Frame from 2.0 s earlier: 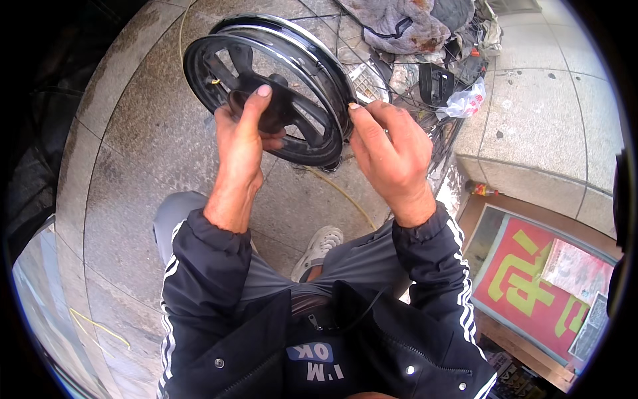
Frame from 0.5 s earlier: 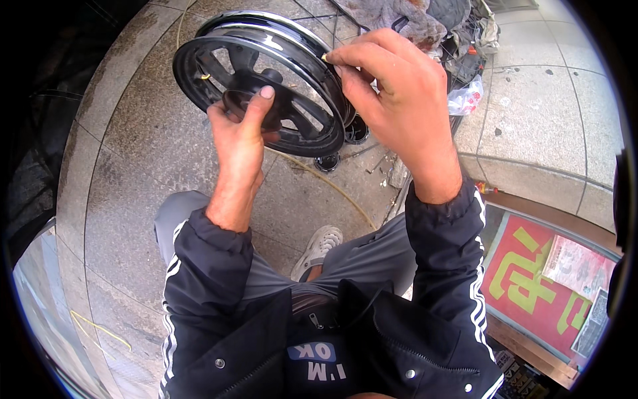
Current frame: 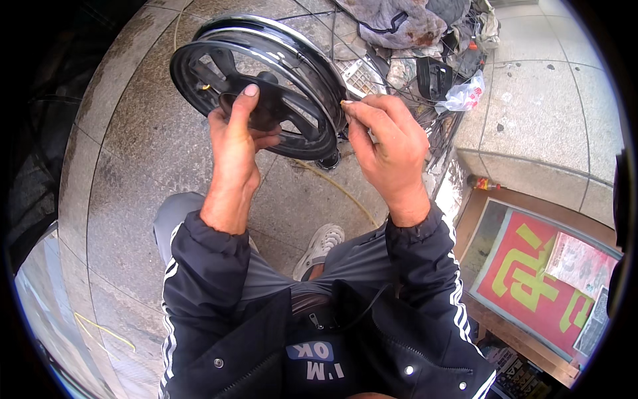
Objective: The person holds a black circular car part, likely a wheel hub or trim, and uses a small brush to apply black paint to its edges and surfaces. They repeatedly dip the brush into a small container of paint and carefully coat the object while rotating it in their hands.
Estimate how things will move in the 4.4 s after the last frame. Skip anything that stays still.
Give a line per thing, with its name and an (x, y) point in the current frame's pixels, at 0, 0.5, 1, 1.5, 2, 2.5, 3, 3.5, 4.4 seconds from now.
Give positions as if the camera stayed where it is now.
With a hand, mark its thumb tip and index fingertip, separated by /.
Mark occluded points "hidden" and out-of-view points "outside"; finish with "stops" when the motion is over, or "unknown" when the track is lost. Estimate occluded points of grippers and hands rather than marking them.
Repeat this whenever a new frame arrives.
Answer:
black metal wheel rim: (259, 88) (259, 86) (265, 83) (265, 87) (263, 87) (266, 87) (269, 86) stops
small paint brush: (344, 104) (339, 129) (331, 65) (340, 79) (329, 74) (340, 94) (344, 107) (348, 146) (329, 50)
left hand: (251, 88)/(258, 98) (244, 87)/(261, 98) (268, 85)/(246, 95) (268, 88)/(241, 99) (266, 88)/(241, 99) (267, 87)/(250, 100) (268, 85)/(256, 97) (262, 86)/(267, 100) (269, 84)/(269, 96)
right hand: (354, 117)/(354, 106) (341, 142)/(343, 133) (355, 80)/(348, 66) (366, 92)/(355, 82) (355, 91)/(351, 80) (358, 110)/(359, 103) (355, 121)/(359, 117) (356, 156)/(357, 150) (346, 61)/(342, 52)

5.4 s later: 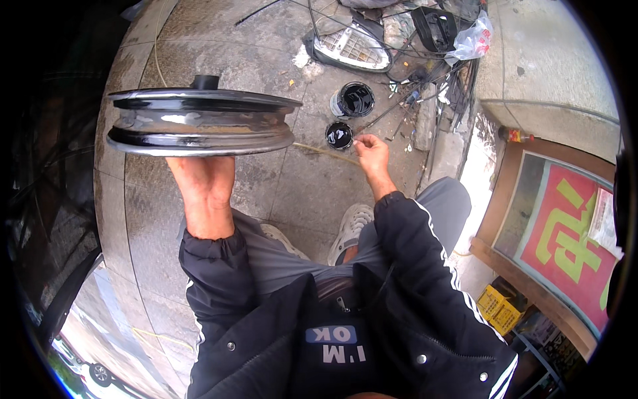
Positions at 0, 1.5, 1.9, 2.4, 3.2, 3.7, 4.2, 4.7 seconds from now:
black metal wheel rim: (202, 121) (211, 107) (227, 105) (222, 108) (224, 107) (219, 105) (214, 107) (211, 111)
small paint brush: (354, 142) (365, 129) (297, 109) (281, 124) (212, 83) (197, 71) (171, 73) (238, 106)
left hand: (162, 121)/(193, 94) (183, 110)/(207, 88) (205, 112)/(224, 99) (209, 116)/(223, 106) (213, 110)/(227, 104) (209, 108)/(224, 105) (204, 109)/(218, 105) (193, 115)/(218, 109)
right hand: (354, 142)/(354, 139) (370, 129)/(369, 129) (312, 113)/(306, 100) (302, 132)/(294, 126) (245, 88)/(230, 82) (224, 67)/(210, 63) (190, 69)/(184, 61) (265, 116)/(247, 111)

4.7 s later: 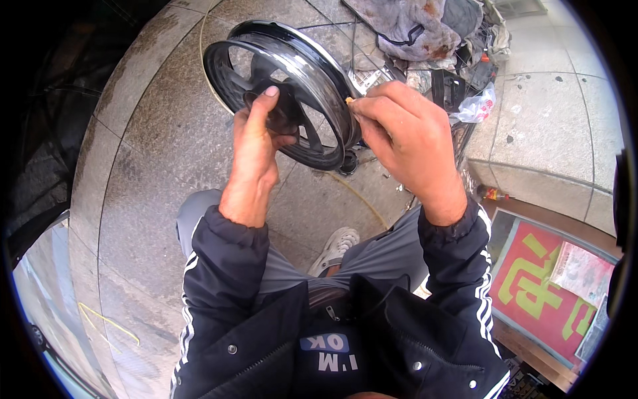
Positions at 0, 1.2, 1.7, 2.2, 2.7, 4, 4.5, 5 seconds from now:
black metal wheel rim: (282, 96) (278, 95) (275, 94) (275, 95) (268, 93) (262, 122) (267, 98) (273, 89)
small paint brush: (350, 101) (351, 100) (328, 63) (354, 117) (357, 167) (339, 161) (381, 157) (340, 114)
left hand: (272, 91)/(282, 98) (265, 92)/(283, 104) (267, 92)/(277, 99) (259, 91)/(278, 102) (243, 91)/(260, 99) (239, 123)/(260, 110) (252, 100)/(269, 88) (289, 99)/(287, 87)
right hand: (364, 118)/(362, 108) (362, 119)/(364, 106) (350, 71)/(345, 62) (362, 132)/(364, 123) (359, 166)/(360, 164) (339, 162)/(340, 161) (387, 160)/(384, 157) (359, 125)/(359, 111)

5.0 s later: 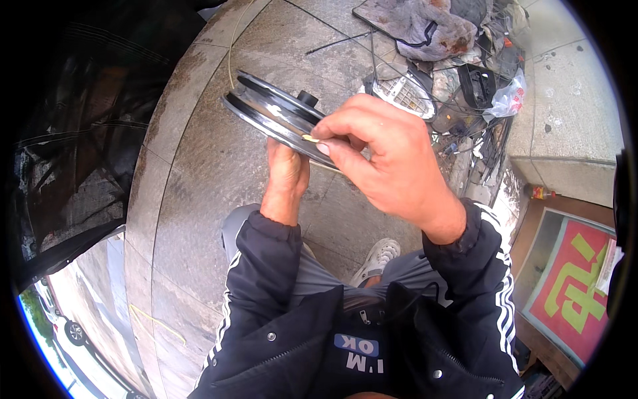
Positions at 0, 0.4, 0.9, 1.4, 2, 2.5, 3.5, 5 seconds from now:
black metal wheel rim: (284, 118) (288, 113) (289, 118) (291, 125) (287, 120) (292, 125) (290, 126) (288, 131)
small paint brush: (311, 139) (281, 132) (264, 128) (304, 170) (306, 171) (307, 171) (312, 169) (353, 182)
left hand: (297, 125)/(299, 113) (309, 129)/(294, 111) (311, 129)/(292, 110) (308, 134)/(291, 110) (306, 131)/(288, 112) (298, 129)/(295, 113) (296, 128)/(300, 113) (275, 130)/(286, 120)
right hand: (331, 145)/(328, 132) (308, 140)/(296, 129) (280, 122)/(274, 111) (334, 172)/(319, 163) (285, 141)/(278, 132) (336, 183)/(327, 170) (340, 174)/(323, 165) (374, 185)/(369, 175)

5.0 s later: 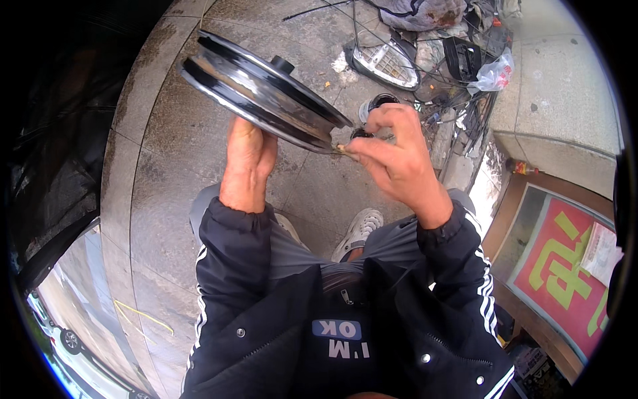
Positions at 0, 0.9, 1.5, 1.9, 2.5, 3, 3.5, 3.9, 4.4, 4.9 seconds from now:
black metal wheel rim: (266, 94) (261, 99) (277, 80) (276, 76) (271, 78) (267, 83) (267, 99) (265, 95) (269, 82) (261, 97)
small paint brush: (341, 149) (364, 140) (400, 127) (314, 86) hidden hidden (332, 149) (349, 128) (334, 138) (320, 149)
left hand: (252, 93)/(265, 83) (246, 101)/(261, 93) (279, 88)/(260, 75) (286, 84)/(265, 73) (281, 87)/(270, 79) (255, 86)/(269, 77) (247, 94)/(276, 88) (249, 87)/(274, 79) (263, 87)/(273, 79) (246, 93)/(273, 84)
right hand: (364, 152)/(360, 140) (364, 136)/(365, 135) (405, 129)/(401, 125) (336, 97)/(333, 82) (294, 82)/(290, 70) (343, 136)/(334, 121) (352, 162)/(344, 153) (379, 138)/(376, 124) (276, 74)/(268, 64) (345, 162)/(334, 150)

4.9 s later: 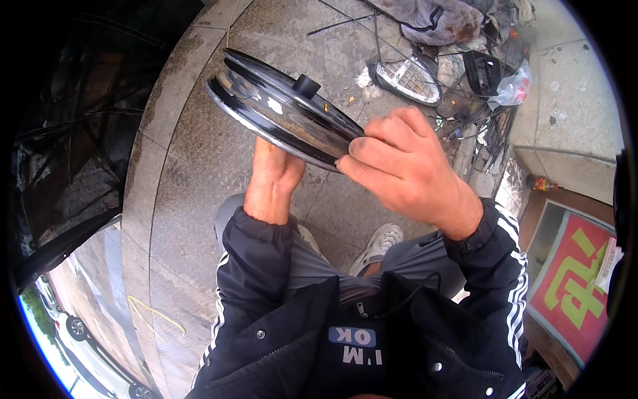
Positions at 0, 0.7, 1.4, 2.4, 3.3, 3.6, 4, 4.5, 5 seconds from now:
black metal wheel rim: (285, 111) (284, 113) (271, 114) (283, 111) (289, 101) (291, 104) (267, 105) (267, 121) (296, 99)
small paint brush: (338, 162) (332, 163) (337, 158) (329, 158) (311, 140) (340, 158) (395, 160) (386, 157) (415, 122)
left hand: (271, 107)/(297, 99) (271, 112)/(295, 105) (258, 117)/(281, 101) (270, 109)/(292, 101) (273, 103)/(300, 96) (268, 103)/(295, 96) (240, 106)/(265, 94) (246, 123)/(267, 114) (275, 98)/(286, 96)
right hand: (362, 175)/(350, 162) (359, 174)/(348, 160) (358, 166)/(355, 153) (356, 171)/(339, 158) (343, 153)/(325, 140) (368, 171)/(348, 157) (395, 161)/(397, 159) (386, 156)/(386, 156) (420, 127)/(415, 120)

